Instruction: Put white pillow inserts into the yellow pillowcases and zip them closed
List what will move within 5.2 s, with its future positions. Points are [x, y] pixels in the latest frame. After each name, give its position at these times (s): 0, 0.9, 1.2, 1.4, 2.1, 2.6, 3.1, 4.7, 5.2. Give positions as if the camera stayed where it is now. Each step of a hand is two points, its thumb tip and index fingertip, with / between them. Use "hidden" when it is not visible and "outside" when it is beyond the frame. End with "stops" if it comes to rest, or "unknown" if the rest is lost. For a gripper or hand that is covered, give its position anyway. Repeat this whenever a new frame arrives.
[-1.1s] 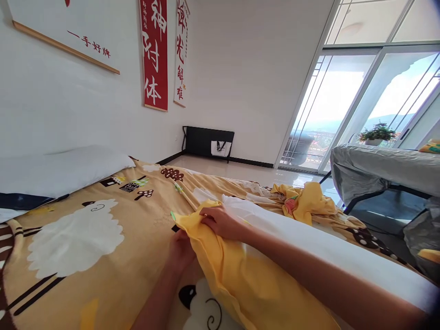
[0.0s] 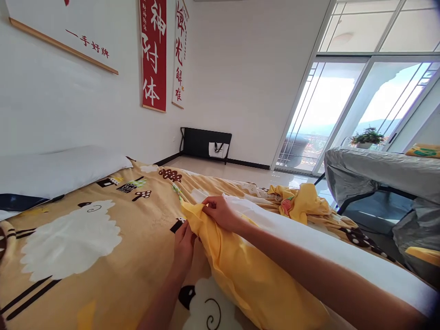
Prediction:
yellow cartoon pillowcase: [244, 273] [246, 280] [246, 279] [247, 280] [246, 273] [250, 282] [242, 264] [254, 316] [212, 299]
white pillow insert: [323, 246] [323, 246] [323, 246] [323, 246] [323, 246] [323, 246] [323, 246] [323, 246] [390, 315]
left hand: [198, 224]/[200, 225] [200, 226]/[200, 224] [198, 226]/[194, 223] [188, 219]/[193, 225] [193, 225]/[195, 226] [225, 268]/[225, 267] [186, 219]/[188, 216] unknown
right hand: [201, 208]/[201, 212] [201, 226]/[206, 228] [199, 228]/[205, 229] [197, 229]/[204, 230] [228, 221]/[238, 228] [213, 222]/[215, 222] [222, 202]/[226, 205] outside [273, 220]/[279, 228]

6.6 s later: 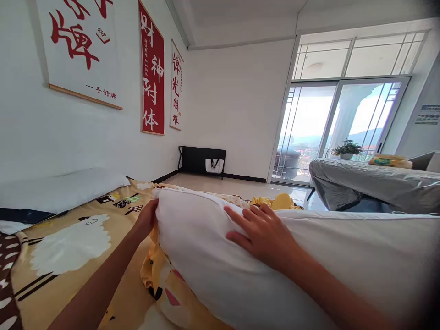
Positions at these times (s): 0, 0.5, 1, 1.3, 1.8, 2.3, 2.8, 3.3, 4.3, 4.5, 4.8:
yellow cartoon pillowcase: [167, 286] [161, 288] [162, 278] [163, 269] [171, 267] [172, 269] [174, 268] [173, 276] [168, 267] [169, 266] [175, 267]
white pillow insert: [292, 266] [277, 262] [289, 261] [293, 263] [296, 260] [294, 255] [297, 258] [300, 265] [302, 260] [298, 254] [292, 255]
left hand: [162, 200]/[163, 205] [163, 210]/[163, 210] [172, 192]/[173, 196] [184, 189]/[185, 194] [195, 199]/[195, 199] [198, 192]/[197, 196] [207, 188]/[204, 192] [212, 193]/[212, 195] [183, 191]/[178, 192] [186, 192]/[184, 195] [198, 197]/[197, 200]
right hand: [229, 233]/[227, 209] [174, 250]/[169, 208] [182, 243]/[177, 212] [184, 238]/[185, 218] [203, 217]/[203, 206] [224, 234]/[215, 212] [209, 238]/[208, 224] [214, 241]/[207, 220] [214, 235]/[207, 217] [216, 231]/[209, 213] [217, 229]/[212, 214]

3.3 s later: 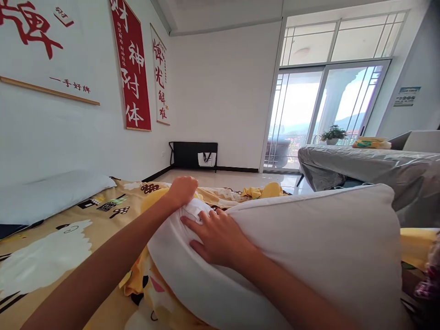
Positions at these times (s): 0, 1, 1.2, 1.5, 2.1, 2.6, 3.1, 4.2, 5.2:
yellow cartoon pillowcase: [150, 282] [148, 272] [150, 270] [154, 272] [143, 282] [132, 278] [131, 266] [116, 255] [136, 278]
white pillow insert: [282, 258] [283, 252] [279, 246] [274, 247] [269, 252] [265, 252] [262, 255] [265, 255] [269, 257]
left hand: [194, 189]/[195, 191] [164, 189]/[159, 190] [167, 190]/[165, 193] [179, 194]/[179, 198] [178, 205]/[175, 210] [160, 205]/[157, 211] [143, 193]/[149, 200] [133, 183]/[132, 195] [162, 207]/[167, 207]
right hand: [192, 242]/[186, 220] [193, 235]/[186, 216] [196, 230]/[190, 211] [198, 227]/[193, 211] [209, 231]/[198, 207] [169, 236]/[171, 206] [160, 241]/[163, 215] [163, 235]/[174, 216] [167, 230]/[172, 223]

